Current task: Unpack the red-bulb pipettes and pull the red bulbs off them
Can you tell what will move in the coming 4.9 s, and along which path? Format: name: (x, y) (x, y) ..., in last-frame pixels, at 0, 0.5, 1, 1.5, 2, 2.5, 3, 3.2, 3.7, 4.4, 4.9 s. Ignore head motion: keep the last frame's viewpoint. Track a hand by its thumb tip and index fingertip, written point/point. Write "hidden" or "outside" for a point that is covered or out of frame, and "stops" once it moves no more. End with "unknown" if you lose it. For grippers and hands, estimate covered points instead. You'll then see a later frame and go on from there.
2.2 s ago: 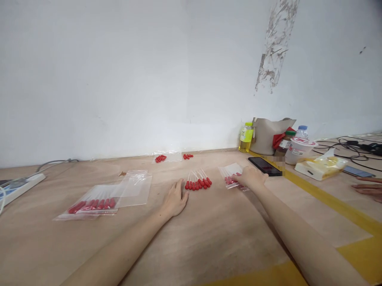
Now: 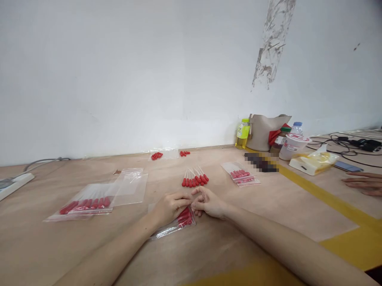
clear zip bag: (174, 222) (174, 221) (174, 222) (173, 222) (173, 223) (173, 223) (171, 224) (170, 228) (169, 230) (170, 236) (173, 237)
left hand: (188, 204)/(193, 206) (188, 204)/(193, 207) (186, 204)/(189, 208) (187, 204)/(194, 206) (189, 206)/(191, 210) (188, 203)/(189, 206) (190, 207)/(194, 208) (190, 208)/(189, 211) (187, 203)/(188, 210) stops
right hand: (190, 207)/(194, 195) (196, 208)/(194, 195) (197, 213)/(195, 213) (196, 209)/(197, 216) (194, 210)/(196, 215) (193, 210)/(194, 214) (195, 210)/(193, 214) (194, 210)/(194, 214) (194, 211)/(190, 214) (194, 213)/(193, 216) (193, 209)/(193, 209)

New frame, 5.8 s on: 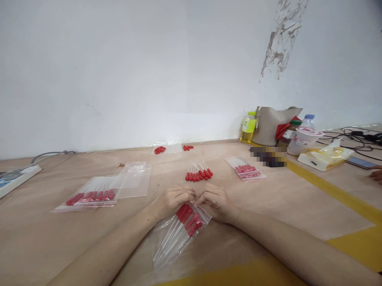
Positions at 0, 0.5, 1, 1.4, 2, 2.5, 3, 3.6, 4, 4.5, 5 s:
clear zip bag: (178, 234) (177, 231) (175, 227) (179, 220) (179, 206) (178, 204) (180, 205) (181, 205) (176, 207) stops
small bunch of red-bulb pipettes: hidden hidden hidden hidden hidden hidden (188, 201) (194, 202) (219, 160) (179, 177) (180, 173)
left hand: (190, 200)/(193, 203) (190, 199)/(193, 201) (189, 198)/(194, 204) (188, 210)/(193, 193) (172, 217)/(179, 196) (172, 211)/(179, 194) (172, 209)/(180, 196) (172, 209)/(180, 197) (178, 190)/(180, 188) (185, 171)/(186, 176) (189, 167)/(186, 168)
right hand: (198, 202)/(198, 206) (200, 208)/(196, 212) (201, 206)/(195, 209) (206, 206)/(196, 204) (193, 219)/(189, 201) (193, 211)/(192, 200) (194, 208)/(195, 200) (198, 196)/(202, 193) (223, 162)/(226, 158) (200, 196)/(195, 188) (203, 199)/(202, 202)

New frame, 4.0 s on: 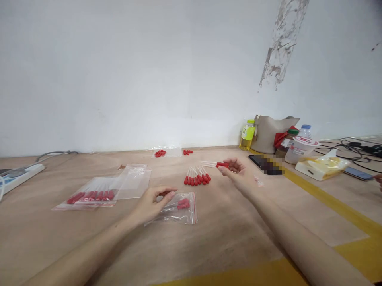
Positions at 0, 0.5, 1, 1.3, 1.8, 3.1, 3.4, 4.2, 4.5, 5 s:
clear zip bag: (174, 210) (173, 209) (173, 209) (173, 209) (173, 209) (179, 208) (179, 210) (177, 207) (175, 209) (154, 200)
small bunch of red-bulb pipettes: (217, 164) (178, 180) (179, 177) (176, 179) (179, 178) stops
small bunch of red-bulb pipettes: (177, 206) (177, 206) (177, 206) (177, 206) (177, 206) (187, 207) (206, 195) (191, 176) (202, 175) hidden
left hand: (176, 192)/(178, 191) (184, 174)/(185, 179) (188, 171)/(185, 172) (185, 175)/(178, 174) (181, 189)/(178, 175) (176, 217)/(185, 200) (175, 222)/(186, 210) (177, 210)/(185, 198) (182, 210)/(190, 197) (157, 186)/(152, 188)
right hand: (220, 167)/(224, 163) (198, 199)/(193, 191) (201, 203)/(199, 205) (202, 205)/(198, 208) (200, 205)/(198, 208) (193, 215)/(195, 203) (214, 184)/(215, 183) (192, 179)/(186, 178) (200, 175)/(198, 173) (225, 173)/(224, 173)

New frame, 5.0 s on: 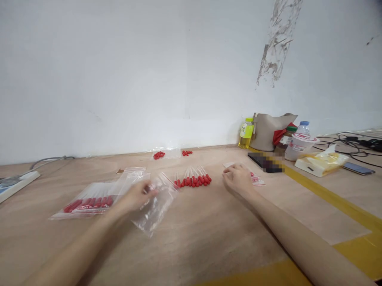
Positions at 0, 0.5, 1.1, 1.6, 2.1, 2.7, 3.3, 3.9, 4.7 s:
clear zip bag: (154, 205) (129, 185) stops
clear zip bag: (242, 172) (240, 170) (200, 215) (189, 218) (185, 222) (182, 220) (179, 220) (180, 219) (177, 218)
left hand: (157, 190)/(152, 193) (129, 178)/(119, 168) (182, 215)/(188, 201) (187, 230)/(195, 206) (193, 206)/(203, 205) (189, 201)/(194, 207) (190, 206)/(189, 212) (187, 204)/(195, 192) (174, 226)/(179, 208)
right hand: (226, 174)/(225, 174) (237, 174)/(247, 175) (203, 208)/(202, 189) (201, 211)/(205, 196) (194, 212)/(204, 197) (195, 206)/(197, 205) (198, 209)/(197, 214) (194, 212)/(186, 206) (194, 229)/(191, 219)

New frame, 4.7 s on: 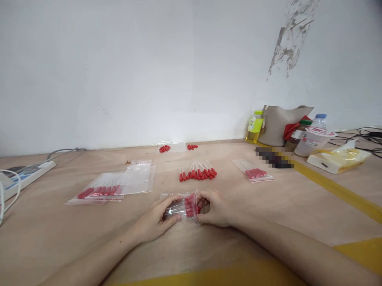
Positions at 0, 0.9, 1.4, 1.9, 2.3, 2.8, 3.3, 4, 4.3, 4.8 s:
small bunch of red-bulb pipettes: (190, 208) (211, 197) (208, 199) (219, 170) (193, 167) (190, 173) hidden hidden hidden hidden
small bunch of red-bulb pipettes: hidden (182, 203) (182, 202) (182, 202) (182, 202) (181, 202) (181, 202) (187, 208) (194, 206) (198, 205)
left hand: (179, 215)/(184, 199) (176, 215)/(182, 202) (176, 215)/(182, 202) (175, 216)/(181, 202) (175, 215)/(181, 201) (176, 215)/(182, 202) (174, 207)/(178, 198) (178, 215)/(185, 198) (179, 219)/(186, 199) (179, 223)/(185, 199)
right hand: (199, 219)/(196, 210) (220, 197)/(213, 186) (219, 204)/(213, 194) (230, 164)/(228, 163) (190, 163)/(187, 163) (183, 178)/(184, 176) (201, 198)/(201, 199) (196, 215)/(198, 201) (204, 215)/(200, 203) (208, 214)/(203, 203)

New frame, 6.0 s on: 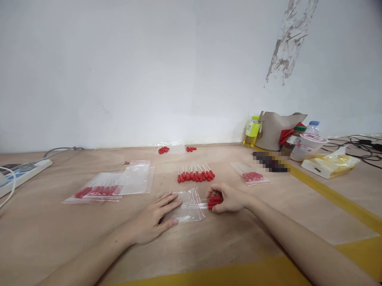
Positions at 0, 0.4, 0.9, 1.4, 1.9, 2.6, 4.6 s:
clear zip bag: (183, 206) (177, 204) (172, 206) (140, 176) (135, 180) stops
small bunch of red-bulb pipettes: (207, 204) (210, 190) (218, 179) (207, 165) (201, 172) hidden hidden
left hand: (175, 221)/(182, 201) (172, 214)/(174, 200) (164, 200)/(160, 197) (137, 177)/(133, 176) (138, 179)/(134, 168) (201, 177)/(199, 173) (173, 194)/(171, 184)
right hand: (216, 210)/(209, 200) (216, 191)/(217, 186) (226, 171)/(226, 171) (205, 164)/(201, 163) (198, 173)/(194, 173) (201, 171)/(198, 171) unknown

